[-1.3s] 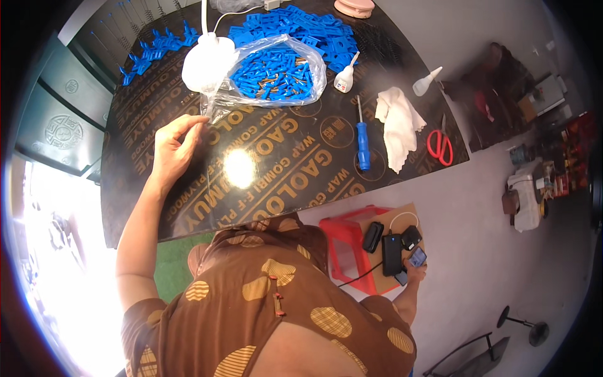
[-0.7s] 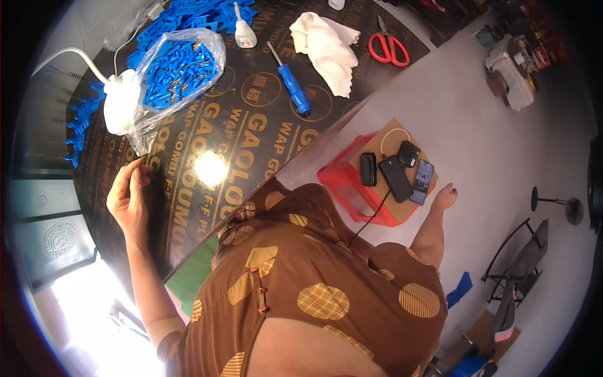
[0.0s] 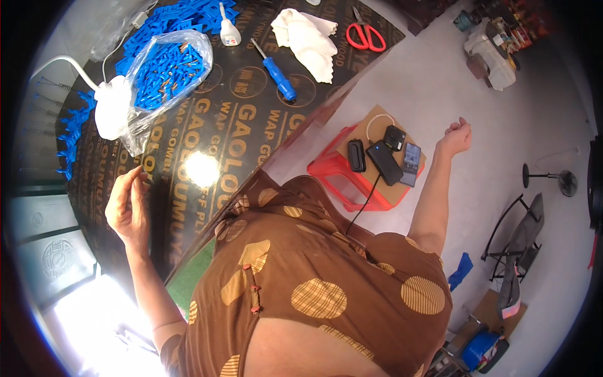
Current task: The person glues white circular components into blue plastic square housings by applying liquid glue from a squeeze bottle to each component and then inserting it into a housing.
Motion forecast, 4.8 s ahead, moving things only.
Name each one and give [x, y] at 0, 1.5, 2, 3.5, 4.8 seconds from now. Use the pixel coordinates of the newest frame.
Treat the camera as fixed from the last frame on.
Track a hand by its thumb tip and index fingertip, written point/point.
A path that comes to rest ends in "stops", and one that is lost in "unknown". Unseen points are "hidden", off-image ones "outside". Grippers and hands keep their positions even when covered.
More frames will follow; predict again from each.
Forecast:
clear plastic bag of small blue parts: [168, 72] [165, 76] [161, 86] [180, 76] [174, 81]
left hand: [138, 179]/[139, 167] [147, 171]/[143, 158] [145, 126]/[135, 106] [165, 118]/[165, 105] [151, 123]/[145, 104]
right hand: [466, 126]/[458, 120] [207, 89]/[213, 69] [206, 118]/[201, 96] [167, 79]/[162, 78] [173, 82]/[161, 82]

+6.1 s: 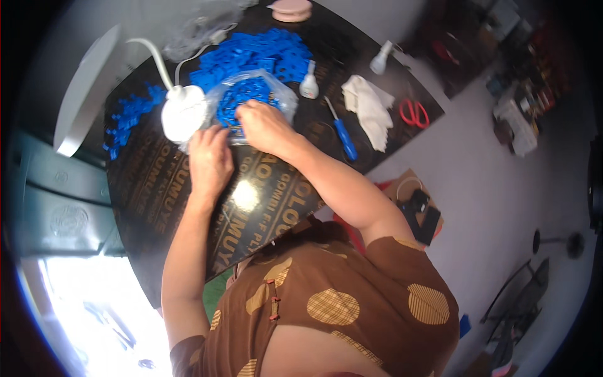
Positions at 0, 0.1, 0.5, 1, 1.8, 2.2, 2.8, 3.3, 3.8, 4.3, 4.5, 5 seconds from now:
left hand: [223, 146]/[225, 129] [226, 149]/[227, 135] [233, 148]/[230, 143] [237, 142]/[232, 145] [217, 142]/[215, 133] [219, 143]/[218, 131] [221, 141]/[219, 138] [239, 143]/[234, 129] [225, 127]/[211, 104] [223, 107]/[222, 102] [219, 98]/[219, 93] [212, 97]/[209, 95]
right hand: [245, 118]/[241, 118] [249, 115]/[242, 114] [251, 129]/[251, 119] [257, 115]/[255, 109] [236, 126]/[233, 119] [234, 132]/[237, 125] [250, 113]/[255, 108] [248, 111]/[241, 105] [252, 92]/[244, 82] [266, 81]/[263, 75] [270, 80]/[267, 76] [253, 80]/[257, 76]

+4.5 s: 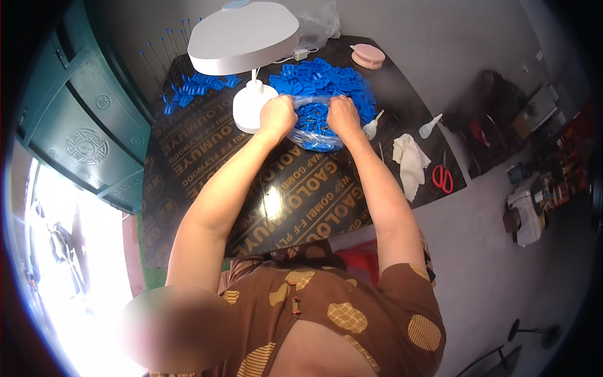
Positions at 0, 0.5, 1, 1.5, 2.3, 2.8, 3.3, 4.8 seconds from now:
left hand: [289, 108]/[290, 104] [283, 104]/[280, 102] [305, 136]/[317, 123] [299, 154]/[314, 141] [252, 183]/[263, 176] [250, 179]/[259, 173] [249, 179]/[256, 174] [244, 177]/[251, 173]
right hand: [334, 111]/[332, 106] [320, 105]/[324, 103] [327, 87]/[326, 93] [324, 92]/[331, 90] [466, 257]/[467, 258] [416, 277]/[429, 286] [413, 282]/[430, 285] [438, 285]/[447, 295]

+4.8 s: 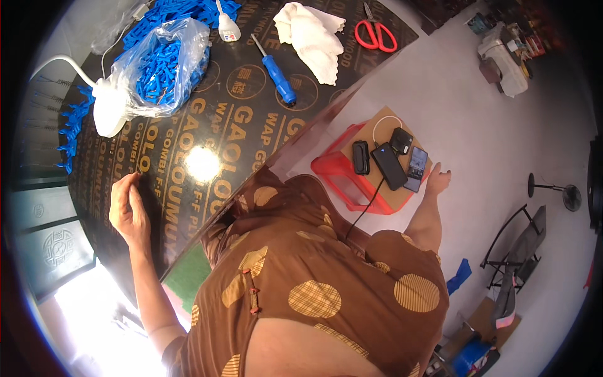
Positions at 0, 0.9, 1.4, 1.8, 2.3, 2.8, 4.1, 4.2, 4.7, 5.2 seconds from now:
clear plastic bag of small blue parts: [164, 69] [164, 69] [165, 58] [172, 62] [173, 58] [182, 60] [174, 64] [172, 65] [175, 64] [163, 66]
left hand: [130, 185]/[134, 174] [141, 194]/[138, 186] [163, 102]/[150, 73] [171, 95]/[141, 73] [175, 77]/[171, 70] [189, 81]/[178, 59] [161, 105]/[141, 83] [151, 95]/[129, 77] [139, 69]/[140, 68] [126, 76]/[126, 65]
right hand: [435, 162]/[449, 170] [234, 60]/[211, 51] [183, 98]/[172, 94] [197, 93]/[184, 85] [200, 94]/[195, 90] [207, 96]/[198, 90] [205, 103]/[190, 94] [201, 103]/[190, 94] [201, 106]/[185, 95] [197, 105]/[180, 94]

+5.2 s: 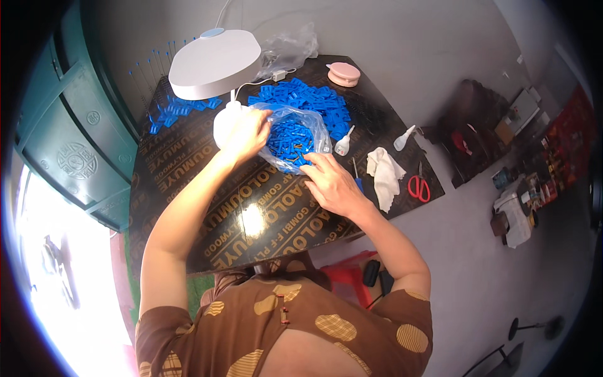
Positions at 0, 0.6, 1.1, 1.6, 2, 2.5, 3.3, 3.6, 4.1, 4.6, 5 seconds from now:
left hand: [267, 123]/[269, 114] [240, 175]/[245, 166] [228, 174]/[233, 168] [225, 176]/[231, 171] [224, 177]/[230, 172] [224, 177]/[231, 171] [239, 181]/[244, 176] [242, 183]/[245, 178] [264, 145]/[273, 122] [257, 157]/[270, 140] [257, 167]/[265, 158]
right hand: [310, 182]/[306, 168] [387, 124]/[387, 122] [378, 106]/[378, 107] [379, 110]/[380, 111] [375, 111]/[377, 109] [375, 101]/[378, 100] [314, 151]/[316, 154] [319, 151]/[321, 153] [317, 153]/[324, 151] [303, 156]/[308, 154] [295, 174]/[292, 169]

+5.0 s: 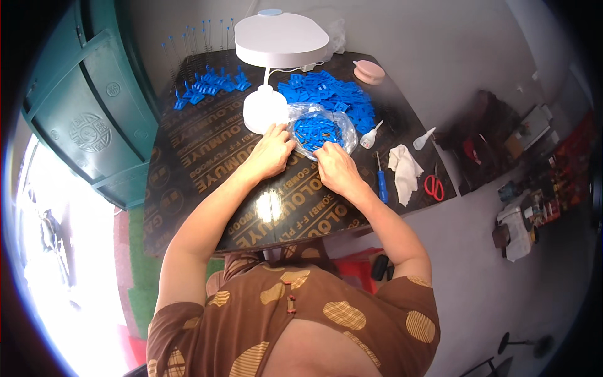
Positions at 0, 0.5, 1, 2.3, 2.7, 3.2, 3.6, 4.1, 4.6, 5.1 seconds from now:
blue square plastic housing: hidden hidden hidden [282, 144] [277, 145] [278, 148] [266, 143] [235, 143] [231, 148] [227, 153]
left hand: [285, 151]/[293, 143] [288, 159]/[295, 148] [269, 152]/[273, 145] [273, 143]/[283, 154] [271, 142]/[280, 152] [282, 154]/[289, 152] [272, 149]/[270, 148] [235, 150]/[227, 148] [235, 140]/[228, 136] [271, 151]/[275, 156]
right hand: [322, 161]/[319, 156] [340, 132]/[338, 124] [325, 95]/[324, 91] [283, 151]/[289, 141] [280, 153]/[280, 144] [283, 163]/[285, 143] [301, 127]/[306, 120] [329, 100]/[326, 94] [329, 90]/[329, 89] [307, 115]/[302, 123]

